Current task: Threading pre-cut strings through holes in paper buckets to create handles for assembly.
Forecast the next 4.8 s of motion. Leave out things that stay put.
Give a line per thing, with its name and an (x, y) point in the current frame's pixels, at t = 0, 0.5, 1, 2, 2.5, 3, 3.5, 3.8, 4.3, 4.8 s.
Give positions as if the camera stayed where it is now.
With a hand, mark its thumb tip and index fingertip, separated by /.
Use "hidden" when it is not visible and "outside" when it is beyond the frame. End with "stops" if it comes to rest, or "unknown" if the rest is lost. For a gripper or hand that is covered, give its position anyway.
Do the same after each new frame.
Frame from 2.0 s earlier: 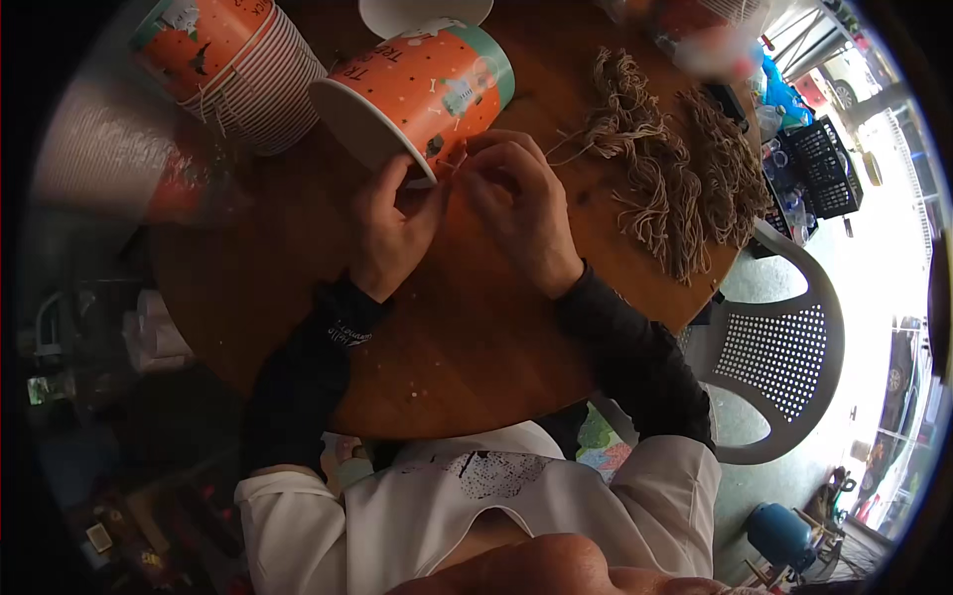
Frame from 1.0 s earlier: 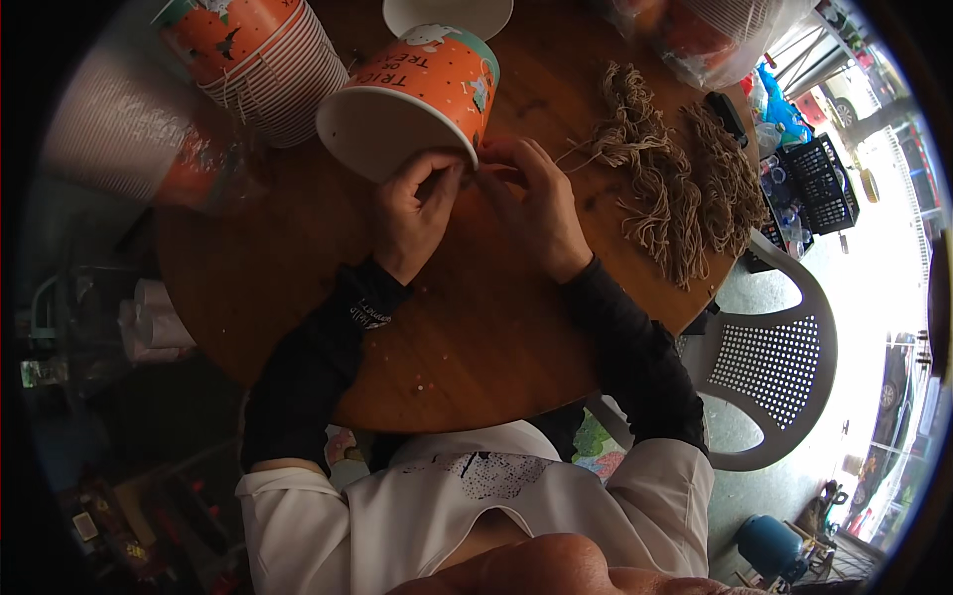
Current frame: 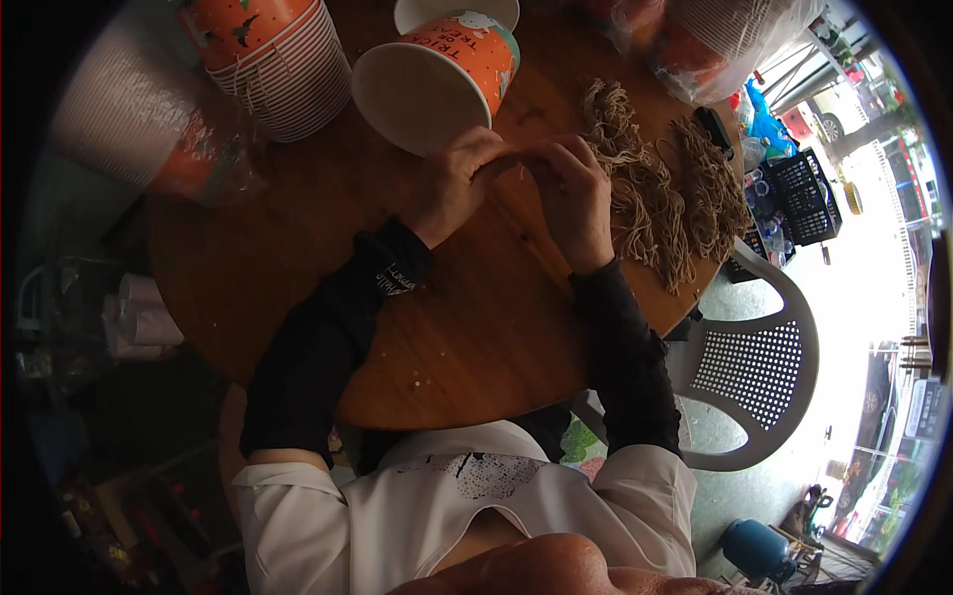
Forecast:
orange Halloween paper bucket: (436, 82) (441, 77) (446, 77) (456, 83) (487, 105) (473, 119) (467, 113) (479, 113) (480, 107) (483, 107)
piece of twine string: (514, 158) (512, 131) (522, 144) (535, 143) (537, 136) (481, 130) (448, 120) (479, 125) (488, 113) (476, 117)
left hand: (515, 158)/(518, 151) (504, 129)/(509, 130) (518, 144)/(517, 137) (512, 136)/(503, 126) (512, 138)/(510, 119) (449, 116)/(444, 113) (441, 103)/(446, 118) (480, 136)/(486, 118) (478, 131)/(482, 126) (461, 113)/(476, 112)
right hand: (534, 160)/(531, 152) (543, 155)/(544, 138) (538, 158)/(541, 149) (585, 150)/(591, 142) (564, 154)/(566, 142) (511, 132)/(516, 115) (457, 159)/(451, 141) (484, 136)/(485, 117) (503, 119)/(502, 106) (482, 136)/(489, 127)

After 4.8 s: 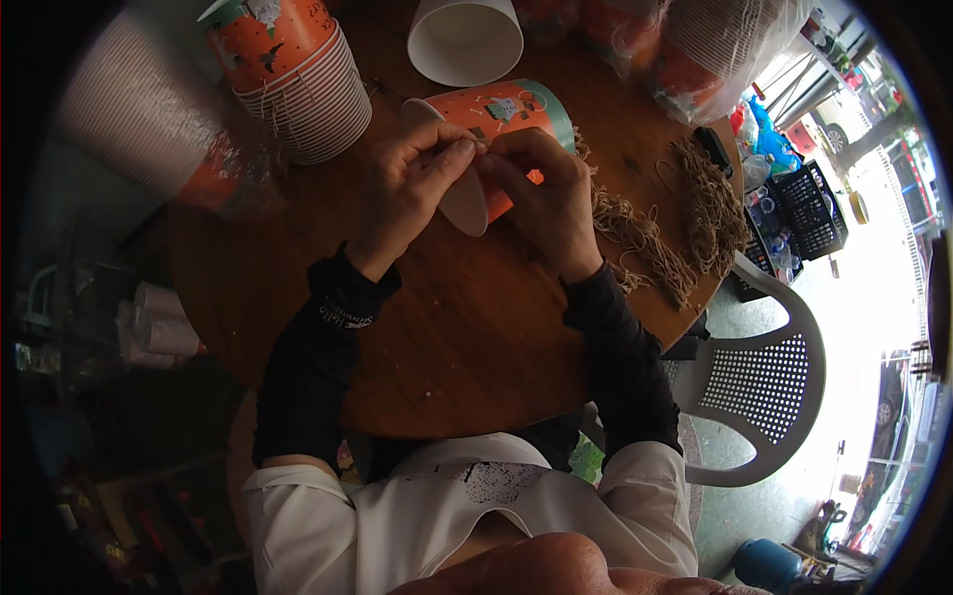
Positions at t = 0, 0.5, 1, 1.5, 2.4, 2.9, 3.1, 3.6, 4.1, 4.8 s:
orange Halloween paper bucket: (488, 137) (485, 135) (483, 140) (486, 145) (488, 134) (489, 132) (489, 135) (486, 125) (468, 145) (440, 340)
piece of twine string: (482, 146) (485, 147) (485, 156) (478, 150) (489, 156) (507, 157) (506, 148) (535, 166) (440, 187) (480, 213)
left hand: (468, 143)/(482, 141) (467, 150)/(472, 141) (476, 156)/(485, 157) (471, 143)/(480, 150) (468, 165)/(477, 146) (497, 161)/(499, 147) (489, 156)/(488, 147) (468, 160)/(465, 157) (420, 177)/(428, 170) (432, 180)/(457, 168)
right hand: (488, 163)/(494, 155) (495, 168)/(500, 157) (493, 165)/(498, 149) (492, 164)/(497, 150) (516, 149)/(520, 142) (526, 150)/(526, 142) (523, 166)/(529, 159) (634, 167)/(637, 161) (469, 206)/(472, 191) (446, 153)/(435, 130)

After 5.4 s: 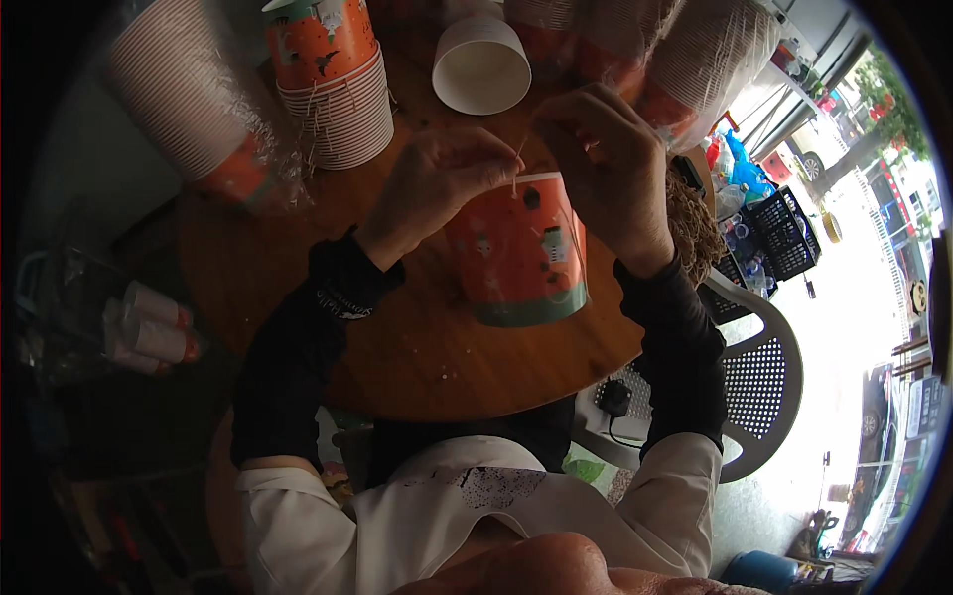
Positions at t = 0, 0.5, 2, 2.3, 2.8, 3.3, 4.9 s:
orange Halloween paper bucket: (518, 245) (470, 182) (482, 192) stops
piece of twine string: (526, 141) (543, 212) (563, 202) (566, 216) (551, 248) (546, 250) (530, 219)
left hand: (514, 168)/(518, 162) (481, 196)/(501, 189) (504, 263)/(516, 245) (533, 302)/(550, 310) (533, 319)/(526, 315) (523, 314)/(508, 324) (508, 238)/(525, 209)
right hand: (551, 127)/(543, 119) (586, 197)/(586, 183) (616, 211)/(599, 221) (596, 229)/(580, 240) (538, 318)/(526, 309) (531, 325)/(532, 321) (536, 245)/(532, 240)

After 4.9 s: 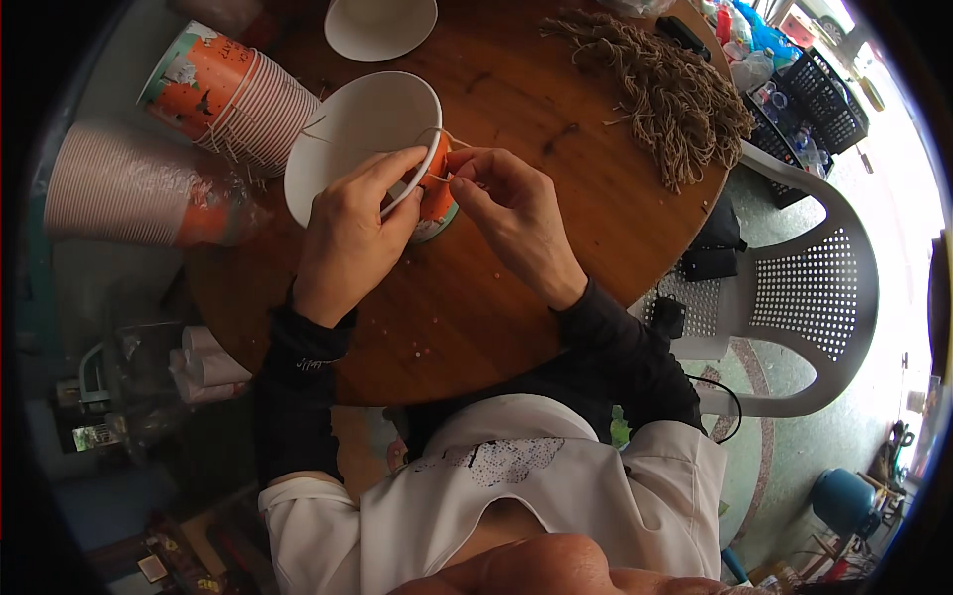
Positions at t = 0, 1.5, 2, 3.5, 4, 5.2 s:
orange Halloween paper bucket: (372, 152) (362, 182) (361, 161) (374, 178) (366, 174) (345, 197)
piece of twine string: (444, 156) (421, 208) (383, 184) (391, 176) (374, 167) (349, 196)
left hand: (418, 191)/(425, 150) (399, 214)/(403, 200) (370, 194)/(366, 155) (393, 198)/(409, 185) (358, 182)/(380, 179) (347, 195)/(366, 180)
right hand: (459, 185)/(459, 179) (417, 187)/(414, 167) (386, 173)/(375, 160) (404, 168)/(368, 161) (429, 194)/(418, 164) (352, 183)/(351, 169)

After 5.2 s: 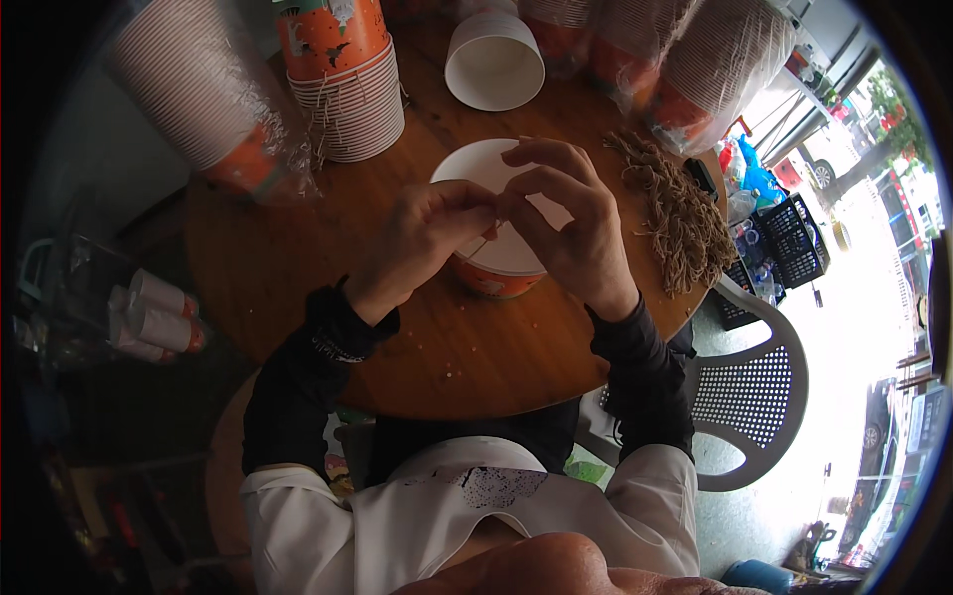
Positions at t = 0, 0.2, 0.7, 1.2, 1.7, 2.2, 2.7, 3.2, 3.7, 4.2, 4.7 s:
orange Halloween paper bucket: (503, 216) (502, 215) (512, 216) (513, 217) (516, 218) (511, 220) (508, 220) (512, 224) (531, 230) (529, 201) (491, 173)
piece of twine string: (496, 216) (493, 211) (496, 208) (500, 218) (492, 216) (500, 221) (503, 227) (521, 202) (535, 201) (563, 210) (484, 211)
left hand: (494, 214)/(504, 209) (492, 215)/(501, 212) (487, 208)/(492, 201) (485, 218)/(489, 207) (473, 199)/(492, 200) (490, 228)/(495, 223) (474, 255)/(471, 250) (512, 220)/(515, 200) (483, 236)/(477, 230) (499, 258)/(492, 253) (454, 207)/(467, 199)
right hand: (509, 207)/(518, 197) (510, 198)/(512, 195) (507, 223)/(509, 210) (509, 234)/(511, 220) (507, 230)/(512, 209) (519, 215)/(512, 210) (537, 199)/(535, 196) (536, 205)/(531, 192) (608, 167)/(607, 156) (630, 162)/(630, 159) (572, 290)/(562, 262)

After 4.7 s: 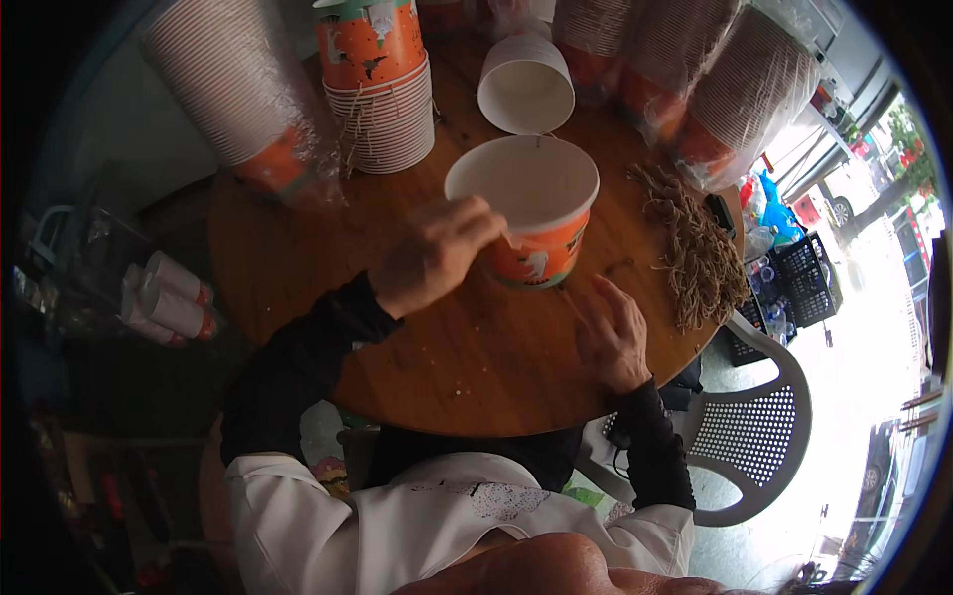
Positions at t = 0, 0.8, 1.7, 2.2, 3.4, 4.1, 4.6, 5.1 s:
orange Halloween paper bucket: (526, 205) (376, 36) stops
piece of twine string: (514, 238) (361, 104) stops
left hand: (484, 231)/(499, 224) (324, 47)/(311, 41) (86, 426)/(187, 486) outside (157, 379)/(305, 542) (516, 148)/(516, 141) (484, 102)/(473, 97) (488, 105)/(479, 104)
right hand: (589, 321)/(583, 293) (585, 304)/(583, 289) (600, 292)/(596, 282) (596, 288)/(595, 279) (649, 241)/(648, 236) (731, 146)/(725, 142) (625, 93)/(626, 87) (584, 103)/(587, 103)

